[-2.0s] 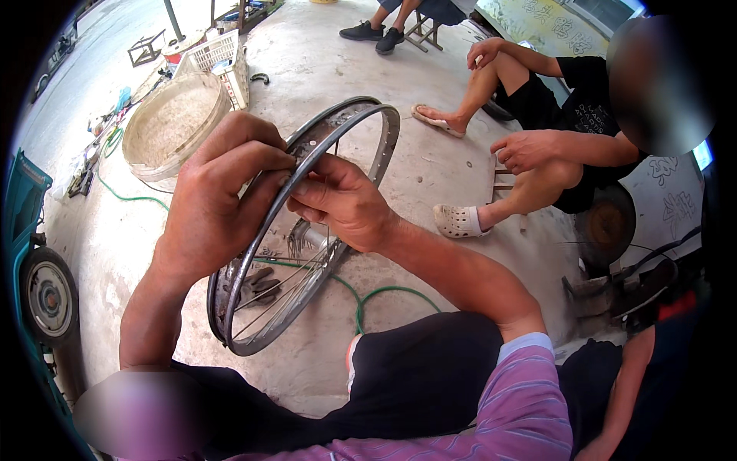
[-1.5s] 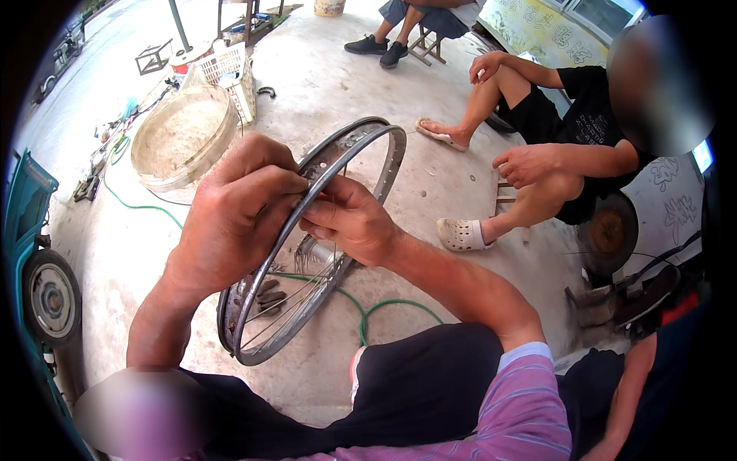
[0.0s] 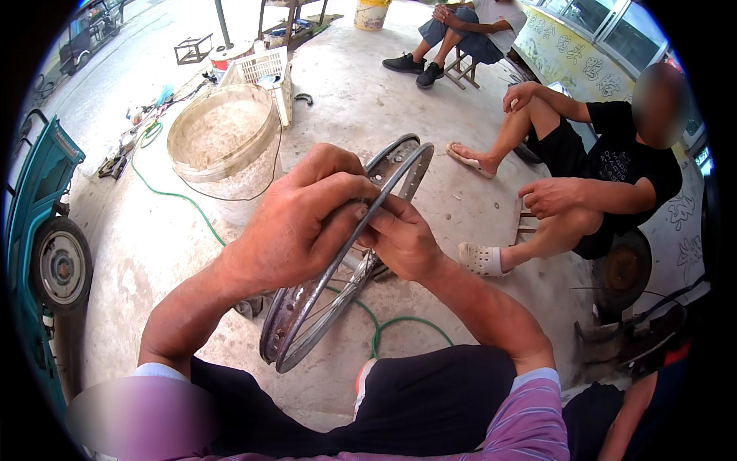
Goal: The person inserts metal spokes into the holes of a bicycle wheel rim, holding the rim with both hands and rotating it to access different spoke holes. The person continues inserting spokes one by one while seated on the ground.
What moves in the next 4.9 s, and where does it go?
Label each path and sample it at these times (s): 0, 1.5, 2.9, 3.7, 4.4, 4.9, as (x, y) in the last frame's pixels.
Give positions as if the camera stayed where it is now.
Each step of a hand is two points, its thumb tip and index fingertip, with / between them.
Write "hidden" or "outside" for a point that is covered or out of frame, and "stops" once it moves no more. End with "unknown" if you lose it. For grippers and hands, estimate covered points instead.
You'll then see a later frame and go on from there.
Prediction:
metal bicycle wheel rim with hub and spokes: (346, 254) (343, 259) (363, 260) (361, 259) (356, 261) (352, 260)
left hand: (354, 210)/(373, 190) (400, 278)/(429, 230) (398, 291)/(406, 229) (392, 291)/(399, 232) (390, 287)/(397, 233) (391, 285)/(397, 236)
right hand: (368, 205)/(352, 195) (363, 240)/(344, 224) (377, 221)/(355, 201) (378, 217)/(354, 199) (372, 221)/(349, 201) (377, 221)/(355, 199)

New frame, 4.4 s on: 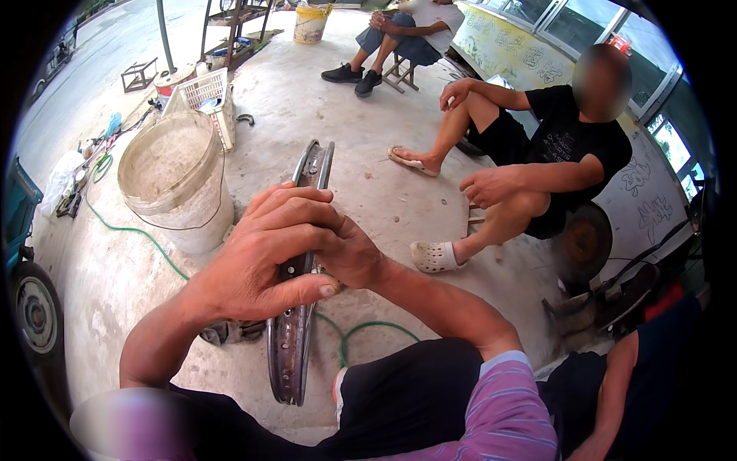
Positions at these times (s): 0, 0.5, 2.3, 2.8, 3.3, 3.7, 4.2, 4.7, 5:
metal bicycle wheel rim with hub and spokes: (299, 274) (296, 274) (298, 273) (299, 271) (300, 259) (289, 254) (289, 272) (291, 269) (279, 271)
left hand: (333, 295)/(333, 243) (333, 293)/(334, 246) (211, 452)/(166, 376) (249, 433)/(213, 359) (249, 414)/(204, 336) (311, 352)/(308, 263) (343, 319)/(354, 277) (341, 312)/(349, 270) (320, 293)/(331, 260)
right hand: (311, 235)/(288, 219) (315, 234)/(292, 216) (319, 227)/(296, 230) (317, 225)/(298, 231) (320, 228)/(300, 233) (315, 224)/(295, 223) (322, 243)/(299, 231) (314, 233)/(292, 220) (331, 216)/(314, 211)

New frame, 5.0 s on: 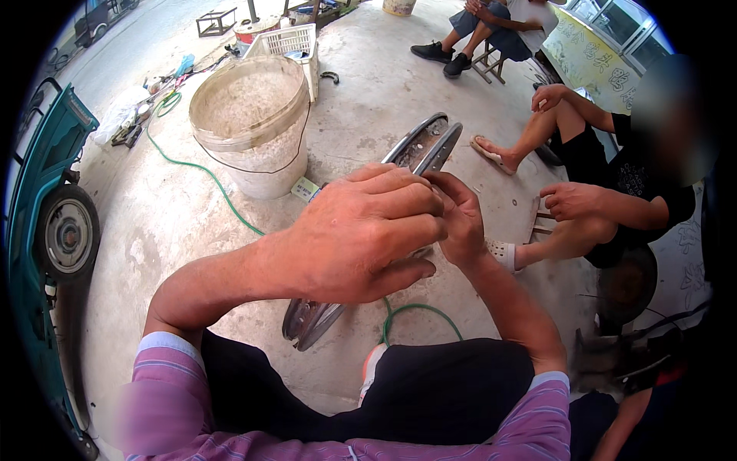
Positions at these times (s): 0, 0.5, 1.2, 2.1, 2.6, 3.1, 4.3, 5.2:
metal bicycle wheel rim with hub and spokes: (371, 233) (377, 226) (371, 220) (349, 218) (378, 214) (411, 234) (403, 245) (393, 247)
left hand: (415, 265)/(438, 234) (416, 244)/(436, 218) (411, 227)/(425, 200) (399, 205)/(408, 182) (403, 229)/(414, 203) (426, 300)/(440, 269) (417, 366)/(420, 349) (430, 392)/(445, 367)
right hand: (433, 189)/(416, 179) (407, 245)/(404, 235) (392, 247)/(397, 245) (390, 241)/(393, 234) (395, 209)/(395, 214) (388, 231)/(382, 241) (407, 236)/(401, 238) (452, 166)/(440, 148)

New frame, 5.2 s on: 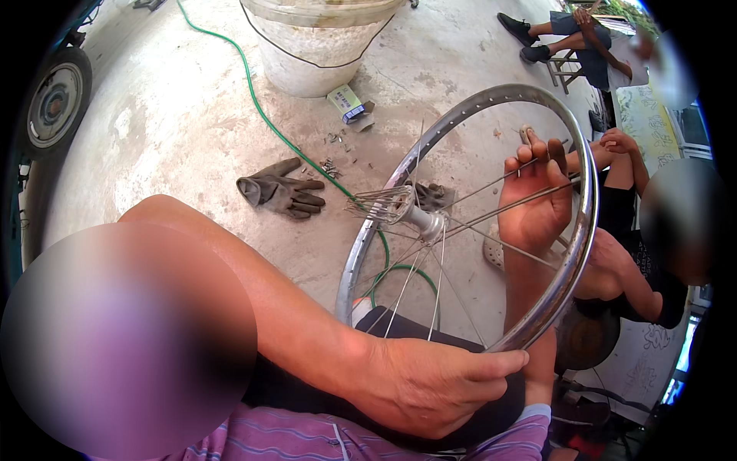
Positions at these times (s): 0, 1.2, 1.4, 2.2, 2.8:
metal bicycle wheel rim with hub and spokes: (461, 225) (518, 248) (444, 267) (507, 232) (491, 223)
left hand: (449, 407)/(469, 384) (519, 405)/(554, 384) (574, 235)/(589, 157) (592, 210)/(573, 203) (560, 174)/(538, 185)
right hand: (556, 170)/(552, 143) (548, 167)/(533, 163) (520, 170)/(503, 175) (557, 171)/(541, 192) (524, 171)/(512, 174)

